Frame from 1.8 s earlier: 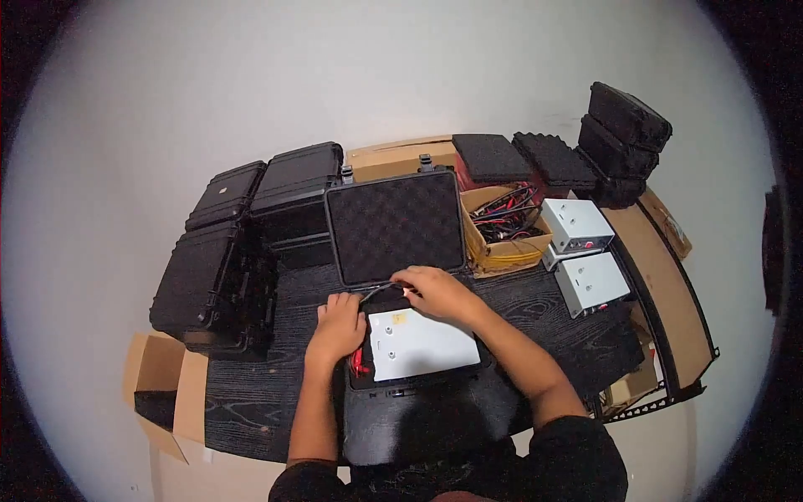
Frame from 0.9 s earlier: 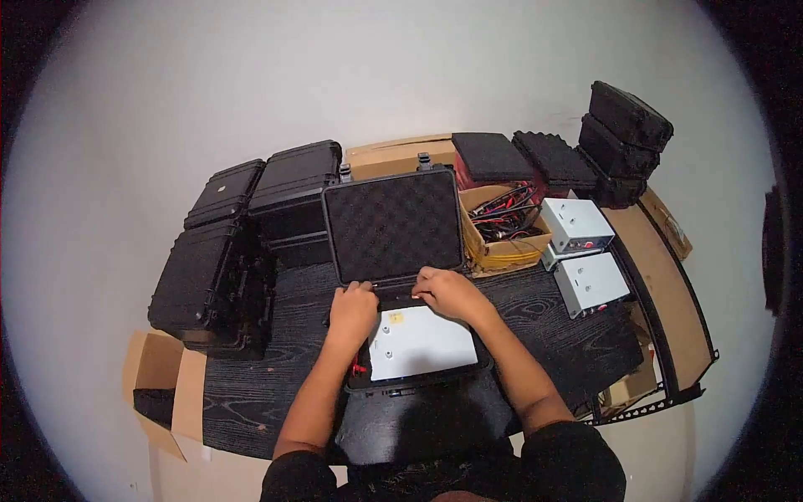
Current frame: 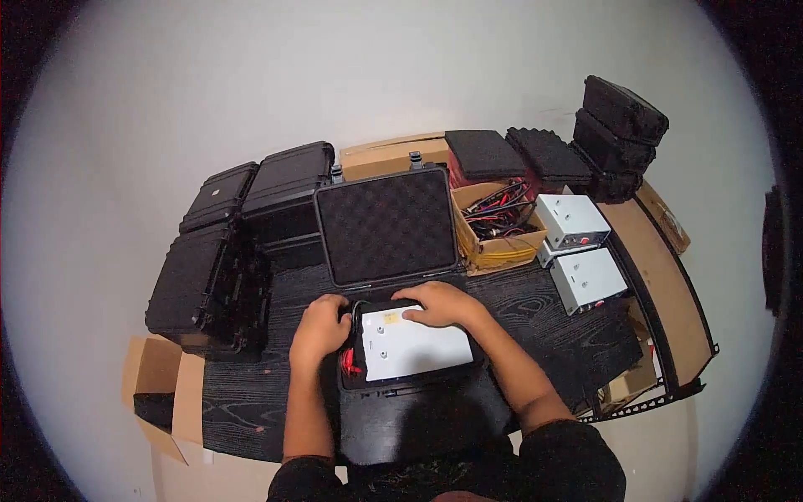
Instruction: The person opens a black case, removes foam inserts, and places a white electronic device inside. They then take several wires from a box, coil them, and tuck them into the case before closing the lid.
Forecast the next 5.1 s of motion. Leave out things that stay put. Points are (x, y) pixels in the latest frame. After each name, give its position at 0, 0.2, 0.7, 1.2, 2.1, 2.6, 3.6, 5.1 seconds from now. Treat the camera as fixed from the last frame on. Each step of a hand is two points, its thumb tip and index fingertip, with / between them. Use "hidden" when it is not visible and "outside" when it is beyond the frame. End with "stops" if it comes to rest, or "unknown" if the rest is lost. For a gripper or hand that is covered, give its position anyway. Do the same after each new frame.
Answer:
black test lead with red clips: (355, 319) (355, 314) (352, 336) (343, 363) stops
black cable with metal connector: (496, 198) (496, 198) (496, 198) (502, 200) (451, 226) (414, 300) (398, 293) (401, 295)
left hand: (348, 314)/(343, 302) (356, 312)/(346, 299) (359, 313)/(355, 297) (377, 322)/(358, 296) (370, 285)/(370, 266) (381, 296)/(391, 291) (374, 304)/(374, 292) (367, 312)/(369, 305)
right hand: (406, 317)/(395, 299) (406, 317)/(395, 299) (407, 314)/(397, 297) (524, 205)/(527, 198) (502, 211)/(500, 211) (443, 299)/(443, 282) (424, 297)/(417, 282) (524, 195)/(515, 181)

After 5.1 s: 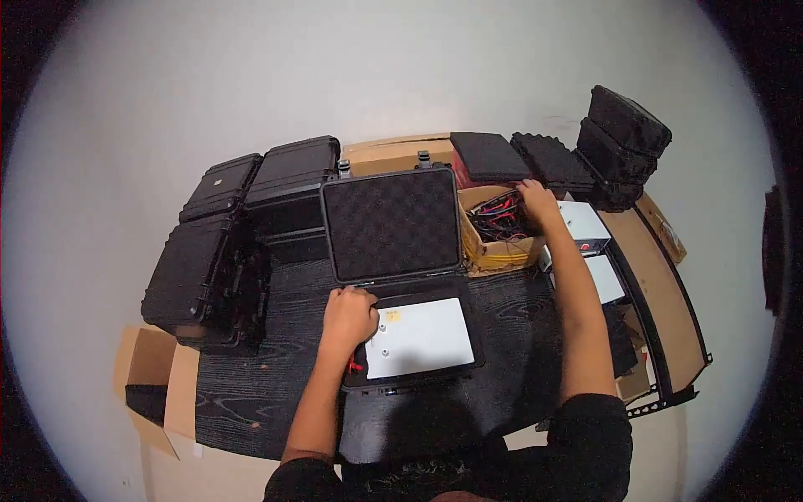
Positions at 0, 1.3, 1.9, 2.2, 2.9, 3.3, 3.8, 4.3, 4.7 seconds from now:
black cable with red and blue wires: (504, 202) (515, 173) (417, 307) (406, 297) (395, 293) stops
left hand: (370, 309)/(372, 302) (384, 306)/(383, 287) (392, 294)/(398, 292) (389, 294)/(392, 287) (372, 297)/(375, 288) (364, 297)/(370, 289) (363, 283)/(370, 285) (373, 301)/(374, 287) (315, 319)/(331, 298)
right hand: (527, 200)/(519, 185) (528, 200)/(524, 193) (441, 327)/(431, 316) (423, 310)/(416, 292) (418, 296)/(417, 286) (438, 290)/(441, 282) (441, 292)/(441, 292) (451, 229)/(464, 195) (452, 231)/(471, 188)

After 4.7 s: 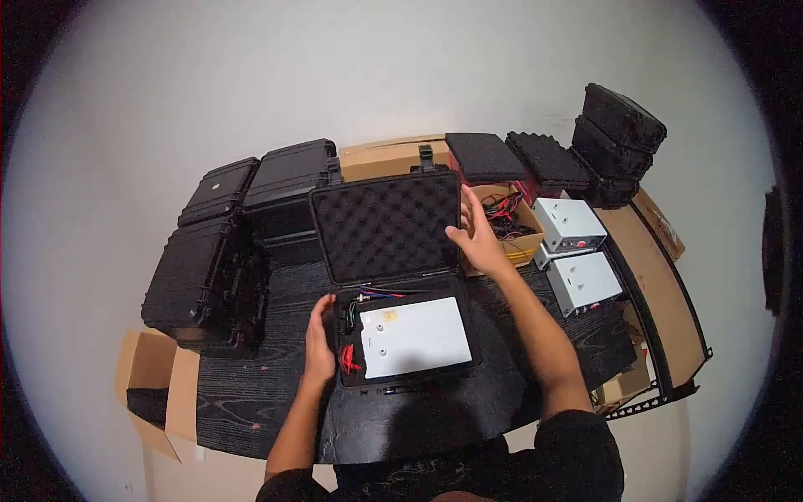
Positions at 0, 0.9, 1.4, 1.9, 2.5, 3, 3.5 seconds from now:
black hard case: (394, 279) (408, 333) stops
left hand: (313, 320)/(329, 299) (331, 386)/(344, 341) (376, 399)/(355, 355) (377, 396)/(355, 358) (355, 396)/(343, 347) (351, 391)/(344, 339) (336, 375)/(333, 330)
right hand: (447, 230)/(465, 188) (488, 361)/(478, 332) (469, 388)/(461, 343) (458, 384)/(463, 345) (458, 381)/(470, 331) (459, 377)/(473, 311) (459, 379)/(476, 307)

